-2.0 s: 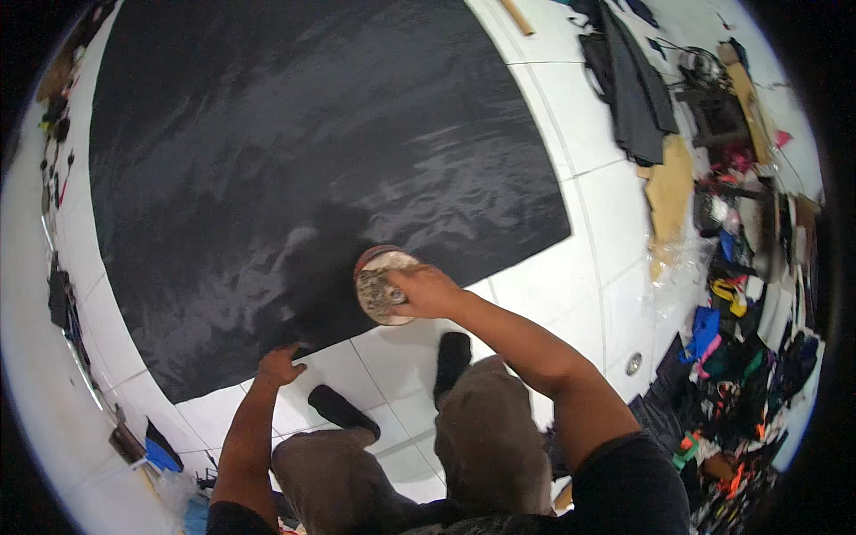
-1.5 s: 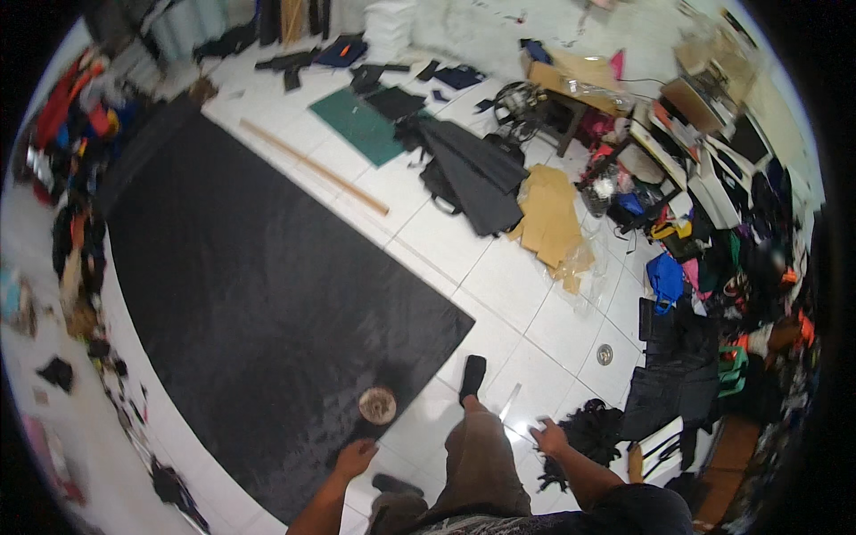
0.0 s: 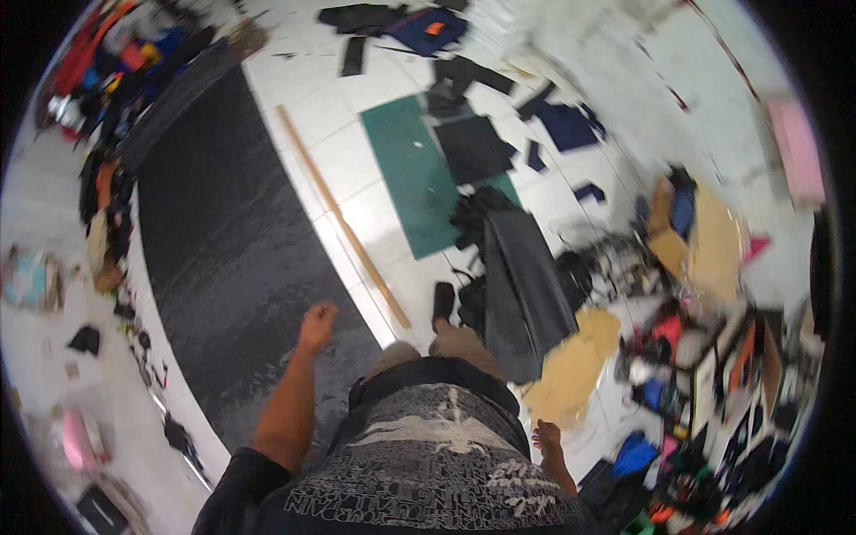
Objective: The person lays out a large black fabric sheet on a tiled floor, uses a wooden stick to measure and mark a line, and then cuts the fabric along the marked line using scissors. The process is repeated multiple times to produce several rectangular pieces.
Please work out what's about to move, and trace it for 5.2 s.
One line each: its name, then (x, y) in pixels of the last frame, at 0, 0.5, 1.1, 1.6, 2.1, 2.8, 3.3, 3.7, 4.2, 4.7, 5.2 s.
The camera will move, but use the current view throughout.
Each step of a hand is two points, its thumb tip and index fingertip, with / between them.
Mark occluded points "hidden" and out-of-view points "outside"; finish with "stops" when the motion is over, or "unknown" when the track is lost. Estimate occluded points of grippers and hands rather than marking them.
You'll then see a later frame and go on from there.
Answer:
large black fabric sheet: (234, 254) (234, 254) (234, 254) (234, 254) (234, 254) (234, 254) (217, 119) (210, 116) (229, 130) (231, 134) (233, 137)
left hand: (333, 313)/(332, 312) (322, 325)/(325, 329) (249, 140)/(251, 149) (273, 122)/(276, 129) (238, 52)/(240, 60) (273, 55)/(273, 62) (249, 90)/(246, 97) (244, 88)/(243, 90) (227, 92)/(223, 103) (267, 133)/(257, 140) (269, 135)/(261, 141)
right hand: (538, 417)/(538, 423) (524, 162)/(527, 170) (449, 96)/(454, 99) (329, 2)/(333, 2) (246, 22)/(248, 22) (242, 59)/(246, 62) (234, 73)/(240, 69) (218, 79)/(226, 79) (223, 77)/(225, 79) (239, 79)/(243, 76) (240, 79)/(243, 75)

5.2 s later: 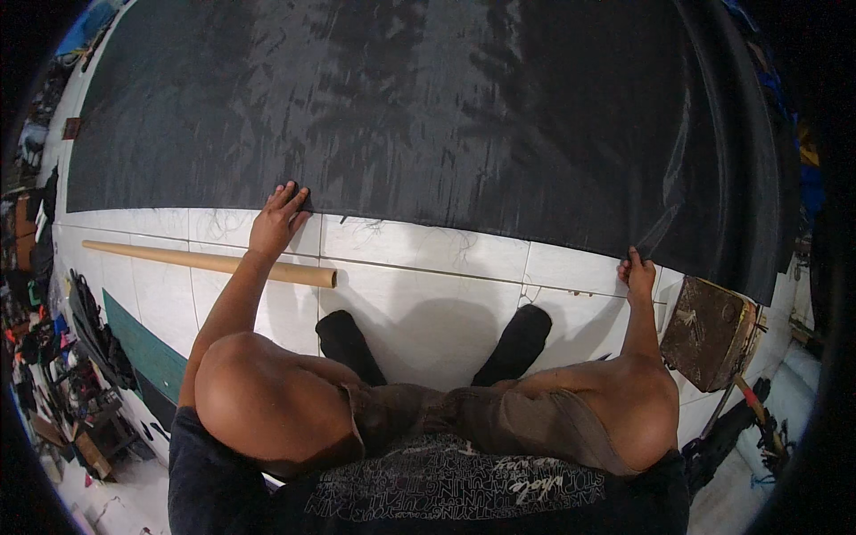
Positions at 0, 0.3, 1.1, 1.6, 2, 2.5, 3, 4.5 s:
large black fabric sheet: (401, 114) (418, 114) (299, 35) stops
long tan stick: (194, 259) (194, 259) (194, 259) (197, 259) (182, 167) (222, 140) (187, 139) (531, 9)
left hand: (305, 215)/(304, 190) (305, 218)/(304, 193) (320, 214)/(318, 192) (225, 251)/(219, 268) (238, 160)/(225, 175) (234, 156)/(227, 164) unknown
right hand: (632, 246)/(633, 258) (634, 246)/(633, 260) (505, 256)/(501, 228) (511, 256)/(513, 228) (512, 261)/(517, 228) (517, 268)/(523, 233) (299, 201)/(286, 165) (551, 134)/(571, 123)

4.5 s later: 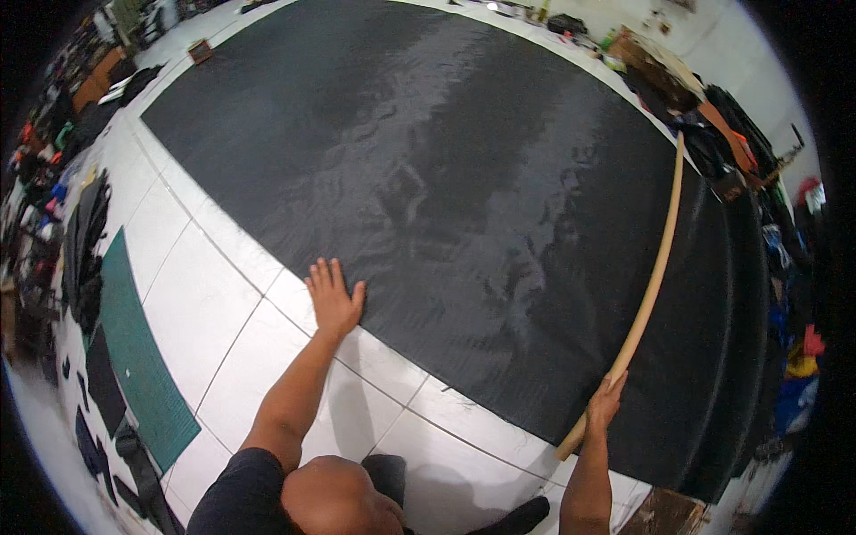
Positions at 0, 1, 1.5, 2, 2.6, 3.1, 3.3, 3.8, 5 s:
large black fabric sheet: (455, 194) (455, 194) (455, 194) (455, 194) (512, 305) (486, 237) (477, 224) (475, 223) (467, 205)
long tan stick: (654, 288) (237, 277) (222, 324) stops
left hand: (360, 285)/(332, 261) (308, 320)/(272, 317) (346, 305)/(319, 279) (393, 309)/(374, 276) (328, 272)/(325, 276) (346, 281)/(346, 288) (346, 286)/(345, 292) (353, 291)/(353, 294) (352, 304)/(353, 307)
right hand: (611, 374)/(625, 368) (352, 379)/(351, 349) (546, 375)/(568, 357) (561, 403)/(585, 388) (605, 416)/(618, 407) (565, 408)/(583, 394) unknown

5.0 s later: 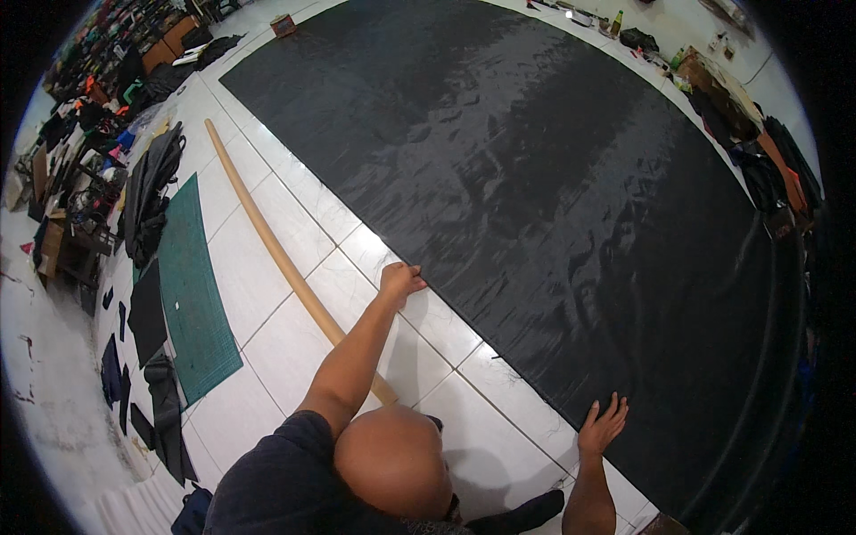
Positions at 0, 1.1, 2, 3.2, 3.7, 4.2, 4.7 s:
large black fabric sheet: (535, 194) (614, 321) (624, 360) (624, 353) (628, 346) (634, 336) (643, 327)
black scissors: hidden outside (555, 518) (554, 472) (568, 463) (583, 441) (614, 407)
left hand: (417, 269)/(417, 272) (570, 431)/(589, 416) (575, 438)/(583, 435) (579, 439)/(583, 437) (577, 439)/(580, 438) (563, 447)/(580, 439) (552, 451)/(573, 437)
right hand: (597, 406)/(616, 396) outside (523, 530)/(526, 533) (542, 484)/(534, 490) (552, 476)/(542, 487) (569, 453)/(557, 463) (603, 415)/(590, 428)

